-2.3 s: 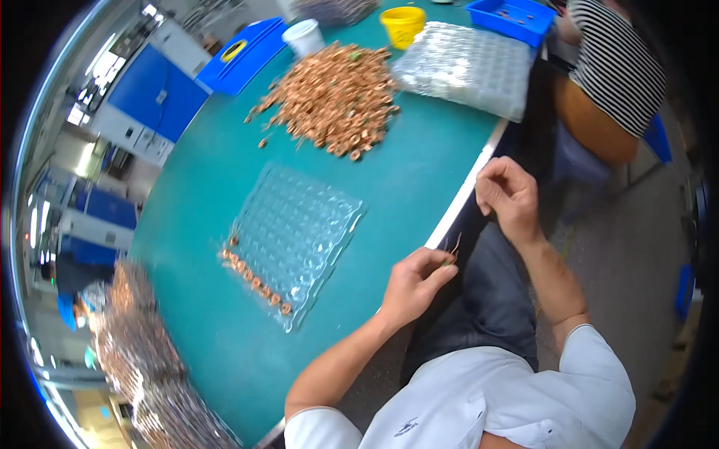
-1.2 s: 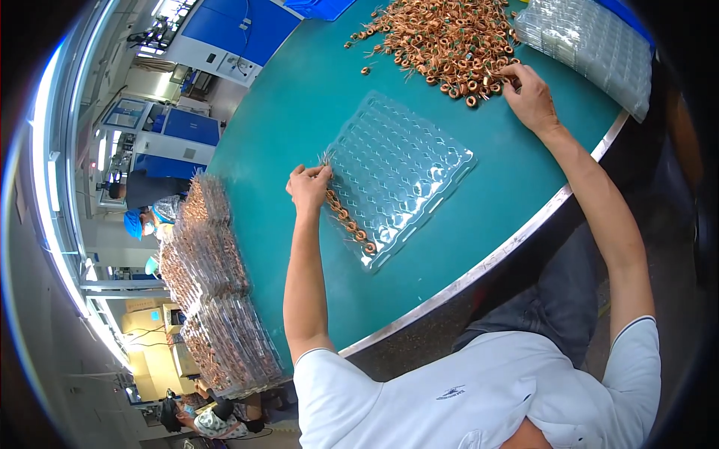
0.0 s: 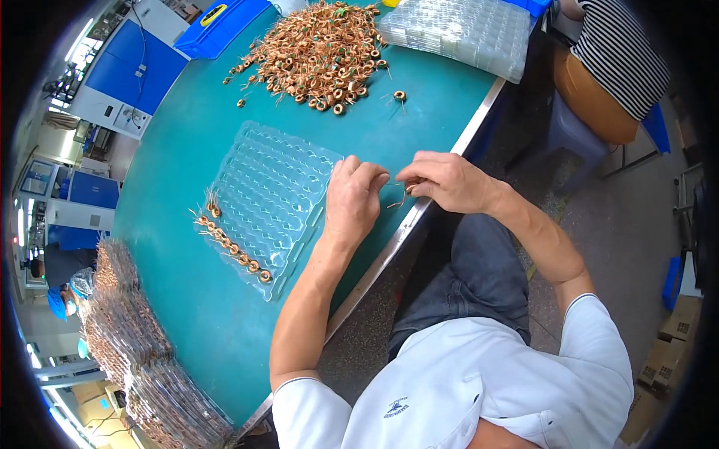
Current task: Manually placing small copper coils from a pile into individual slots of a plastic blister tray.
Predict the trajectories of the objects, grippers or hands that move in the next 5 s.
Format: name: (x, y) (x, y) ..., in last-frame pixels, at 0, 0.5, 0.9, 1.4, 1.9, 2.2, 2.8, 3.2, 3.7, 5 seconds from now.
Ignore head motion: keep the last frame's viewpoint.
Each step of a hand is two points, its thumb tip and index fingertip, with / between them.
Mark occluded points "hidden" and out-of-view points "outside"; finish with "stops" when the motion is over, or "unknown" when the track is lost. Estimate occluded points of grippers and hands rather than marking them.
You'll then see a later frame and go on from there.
copper coil with wire leads: (408, 189) (432, 199) (451, 184) (452, 193) (452, 203) (461, 187) (443, 196) (446, 209) (426, 184) (436, 189)
left hand: (383, 175)/(380, 173) (407, 198)/(416, 195) (434, 202)/(427, 191) (430, 197)/(432, 184) (427, 196)/(424, 190) (443, 194)/(420, 169) (446, 204)/(444, 192) (444, 222)/(444, 206) (432, 197)/(428, 183) (413, 181)/(421, 180)
right hand: (415, 189)/(404, 175) (437, 196)/(432, 192) (452, 186)/(447, 177) (450, 198)/(443, 188) (441, 217)/(442, 201) (444, 201)/(451, 186) (458, 176)/(450, 172) (456, 194)/(459, 199) (462, 175)/(457, 156) (438, 197)/(436, 188)

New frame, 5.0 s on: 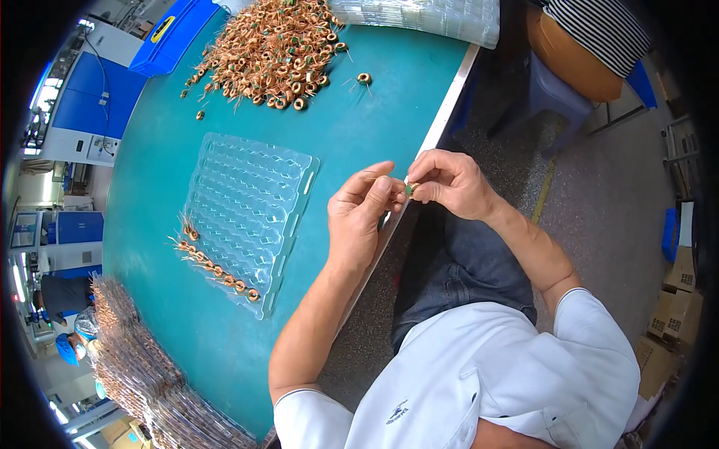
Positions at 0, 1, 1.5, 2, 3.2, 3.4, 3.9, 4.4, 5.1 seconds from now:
copper coil with wire leads: (408, 190) (425, 197) (403, 173) hidden (194, 248) stops
copper coil with wire leads: (364, 79) (364, 79) (364, 79) (364, 79) (369, 138) (376, 161) (386, 148) (385, 157) (379, 169)
left hand: (384, 177)/(393, 174) (388, 179)/(396, 173) (407, 182)/(399, 168) (352, 161)/(357, 156) (298, 181)/(280, 158) (362, 170)/(356, 158) (348, 158)/(344, 149) (353, 163)/(346, 158) (356, 172)/(359, 164)
right hand: (415, 191)/(412, 180) (425, 201)/(423, 191) (406, 176)/(403, 168) (384, 84)/(369, 69) (368, 147)/(367, 129) (379, 169)/(375, 155) (382, 161)/(382, 143) (382, 168)/(379, 151) (378, 182)/(381, 163)

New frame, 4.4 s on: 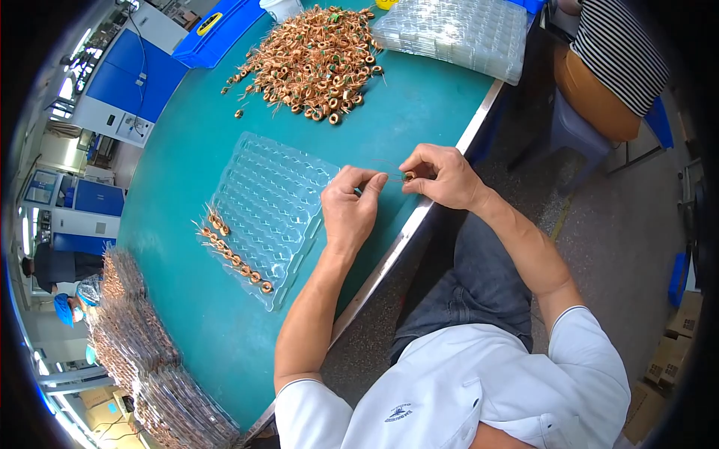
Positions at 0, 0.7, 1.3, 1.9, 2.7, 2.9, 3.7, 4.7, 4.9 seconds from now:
copper coil with wire leads: (410, 176) (403, 186) (407, 196) (411, 206) (387, 180) (401, 181) (397, 182) hidden hidden
left hand: (381, 179)/(375, 173) (382, 187)/(387, 180) (405, 188)/(403, 176) (420, 210)/(418, 201) (383, 182)/(385, 165) (370, 180)/(376, 163) (382, 187)/(385, 179) (374, 170)/(378, 164) (386, 168)/(381, 155)
right hand: (406, 186)/(405, 171) (401, 198)/(405, 182) (405, 198)/(404, 181) (409, 183)/(408, 183) (398, 176)/(388, 174) (401, 171)/(392, 173) (403, 173)/(396, 172) (361, 110)/(367, 94) (362, 102)/(366, 88)

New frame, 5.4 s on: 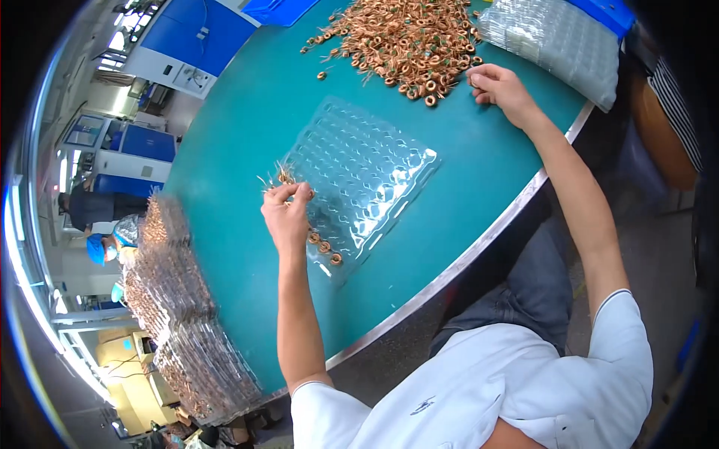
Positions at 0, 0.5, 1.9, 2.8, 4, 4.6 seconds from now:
copper coil with wire leads: (309, 194) (301, 202) (306, 209) stops
copper coil with wire leads: (473, 81) (463, 88) (476, 87) (474, 60) (499, 198) (506, 198)
left hand: (305, 187)/(302, 189) (299, 192)/(294, 194) (490, 218)/(494, 213) (495, 214)/(498, 209) (481, 196)/(479, 191) (476, 213)/(491, 203)
right hand: (468, 76)/(461, 75) (463, 87)/(457, 81) (480, 88)/(474, 82) (479, 68)/(474, 55) (501, 209)/(497, 195) (505, 202)/(502, 193)

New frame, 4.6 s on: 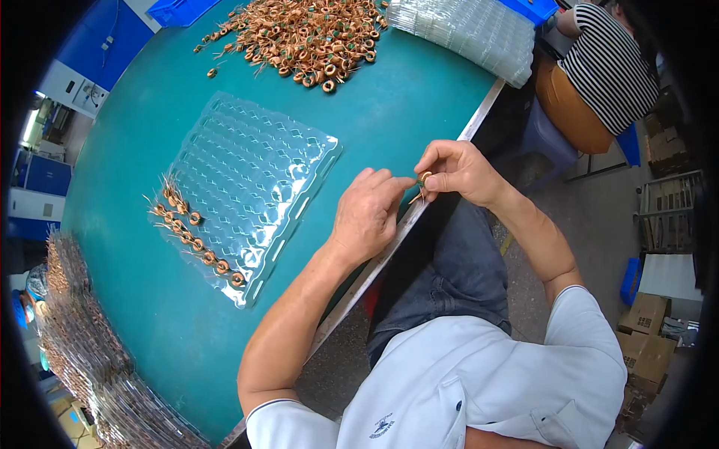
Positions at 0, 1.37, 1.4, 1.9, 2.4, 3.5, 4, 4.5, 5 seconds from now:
copper coil with wire leads: (426, 177) (429, 173) (428, 173) (420, 184) (421, 192) (401, 195) (411, 202) (354, 174) (288, 146)
left hand: (393, 198)/(409, 184) (404, 194)/(399, 164) (405, 194)/(399, 163) (398, 195)/(401, 181) (401, 193)/(396, 189) (419, 202)/(416, 183) (420, 210)/(416, 197) (398, 180)/(399, 174) (361, 180)/(363, 166)
right hand: (425, 182)/(421, 173) (429, 183)/(422, 169) (428, 182)/(421, 166) (420, 193)/(416, 177) (419, 201)/(422, 185) (421, 186)/(417, 174) (420, 179)/(421, 184) (398, 164)/(391, 155) (286, 124)/(289, 123)

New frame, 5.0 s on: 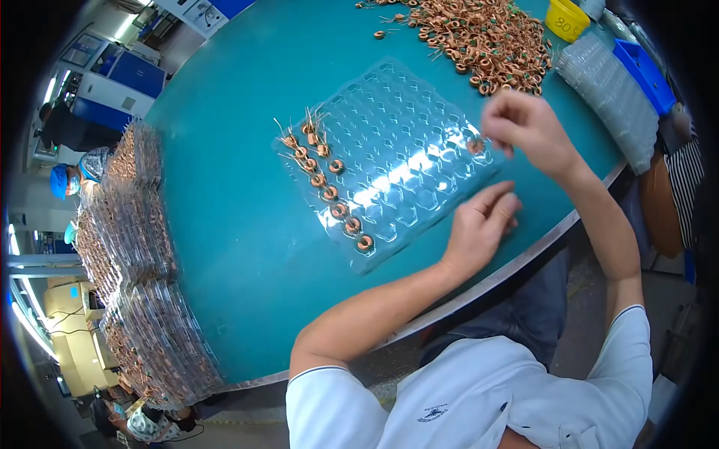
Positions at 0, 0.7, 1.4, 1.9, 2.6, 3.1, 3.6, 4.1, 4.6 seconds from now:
copper coil with wire leads: (475, 146) (327, 112) (327, 118) stops
copper coil with wire leads: hidden hidden hidden (515, 103) (535, 201) (529, 221) (535, 210) (534, 208) (531, 217)
left hand: (518, 203)/(516, 190) (526, 227)/(531, 222) (523, 226)/(528, 220) (520, 222)/(523, 217) (518, 211)/(519, 192) (512, 217)/(518, 211) (509, 216)/(522, 208) (523, 236)/(529, 194) (511, 216)/(520, 198)
right hand: (485, 129)/(485, 128) (317, 97)/(321, 97) (385, 105)/(383, 96) (512, 108)/(517, 103) (536, 205)/(536, 195) (529, 227)/(532, 216) (534, 214)/(530, 203) (532, 212)/(531, 200) (530, 221)/(530, 210)

